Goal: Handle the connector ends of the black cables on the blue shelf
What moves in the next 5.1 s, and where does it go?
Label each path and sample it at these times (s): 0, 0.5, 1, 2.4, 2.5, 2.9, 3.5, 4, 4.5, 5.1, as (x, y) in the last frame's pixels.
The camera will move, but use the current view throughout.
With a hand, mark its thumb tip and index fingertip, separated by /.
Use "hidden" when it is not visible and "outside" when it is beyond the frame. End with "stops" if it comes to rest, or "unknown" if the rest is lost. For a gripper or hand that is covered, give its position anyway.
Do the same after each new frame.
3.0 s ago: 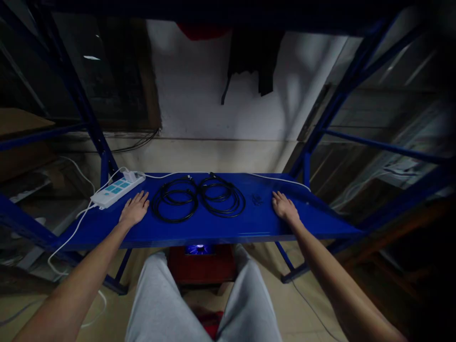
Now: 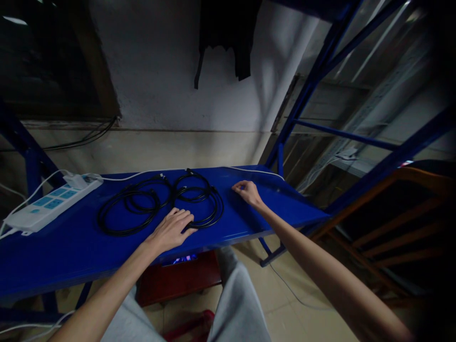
small black twist tie: (232, 189) (224, 180) (223, 184) (241, 182) (236, 185) (213, 206) (212, 205) (214, 204) (213, 203) (203, 213)
left hand: (197, 229)/(191, 226) (194, 225)/(190, 229) (193, 224)/(190, 229) (196, 228)/(194, 224) (195, 227)/(194, 225) (194, 229)/(194, 225) (207, 229)/(200, 222) (201, 226)/(196, 224) (200, 225)/(197, 226) (198, 223)/(197, 226)
right hand: (233, 188)/(233, 189) (227, 174)/(227, 176) (222, 182)/(224, 184) (241, 185)/(238, 182) (238, 187)/(237, 188) (212, 205)/(216, 208) (212, 204)/(216, 208) (214, 201)/(216, 205) (213, 201)/(218, 205) (205, 211)/(206, 215)

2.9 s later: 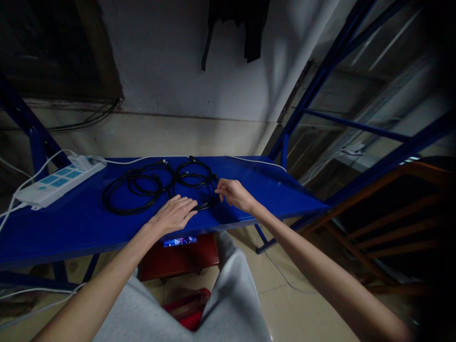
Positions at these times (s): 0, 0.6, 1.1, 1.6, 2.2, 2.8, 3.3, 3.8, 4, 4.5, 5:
small black twist tie: (215, 191) (214, 190) (216, 189) (216, 188) (206, 197) (214, 190) (208, 195) (205, 199) (205, 199) (200, 204) (203, 203)
left hand: (196, 211)/(196, 208) (209, 212)/(203, 205) (203, 209)/(199, 207) (202, 208)/(199, 209) (200, 205)/(199, 209) (200, 205)/(198, 207) (201, 207)/(199, 207) (200, 209)/(197, 211) (198, 207)/(196, 210) stops
right hand: (215, 190)/(218, 193) (214, 189)/(218, 193) (217, 186)/(219, 191) (216, 185)/(220, 190) (207, 195)/(208, 199) (216, 188)/(214, 185) (209, 193)/(210, 191) (205, 200)/(206, 196) (205, 198)/(207, 199) (220, 215)/(201, 203) (211, 209)/(205, 208)

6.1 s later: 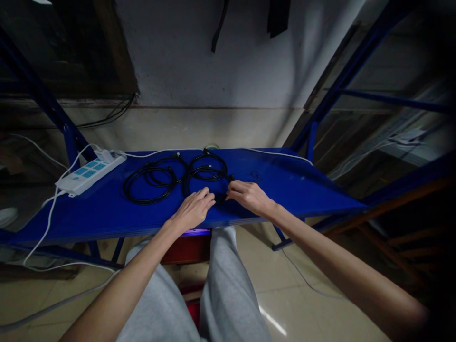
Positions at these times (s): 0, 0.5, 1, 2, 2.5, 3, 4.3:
left hand: (213, 201)/(212, 204) (214, 204)/(215, 203) (224, 203)/(222, 197) (218, 197)/(218, 200) (221, 200)/(220, 201) (219, 197)/(221, 199) (225, 201)/(223, 200)
right hand: (229, 195)/(227, 198) (234, 199)/(231, 201) (230, 195)/(224, 200) (221, 196)/(225, 187) (221, 196)/(224, 192) stops

